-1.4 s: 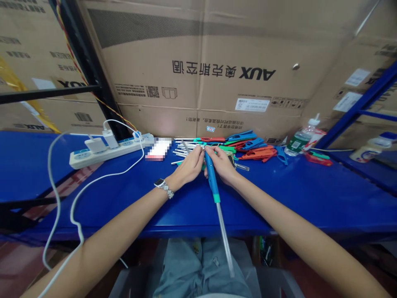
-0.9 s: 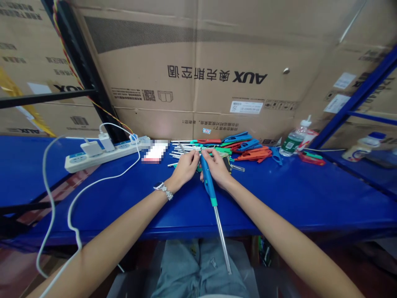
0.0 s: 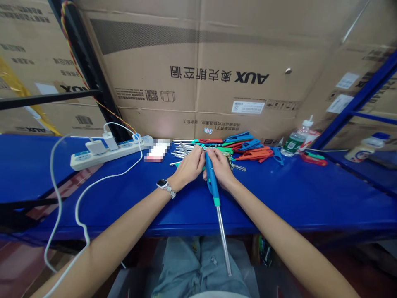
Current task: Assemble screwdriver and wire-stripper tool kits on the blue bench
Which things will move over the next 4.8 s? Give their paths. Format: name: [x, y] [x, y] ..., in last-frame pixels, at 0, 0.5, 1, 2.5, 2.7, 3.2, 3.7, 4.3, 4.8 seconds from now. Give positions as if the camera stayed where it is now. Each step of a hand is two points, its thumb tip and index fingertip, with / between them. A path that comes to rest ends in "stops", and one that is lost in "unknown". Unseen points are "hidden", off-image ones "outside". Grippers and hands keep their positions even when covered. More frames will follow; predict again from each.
blue-handled tool with long metal shaft: [214, 189] [220, 179] [222, 159] [217, 179] [217, 177] [212, 176] [218, 172] [214, 174] [213, 173]
small green plastic collar: [216, 201] [219, 188] [214, 165] hidden hidden [177, 132] hidden hidden hidden
left hand: [204, 153]/[202, 160] [197, 167]/[198, 166] [216, 169]/[216, 163] [205, 148]/[207, 158] [208, 156]/[206, 157] [175, 126]/[174, 131] [191, 157]/[192, 156] [203, 150]/[204, 155] [205, 150]/[203, 153]
right hand: [205, 147]/[206, 154] [222, 140]/[223, 149] unknown

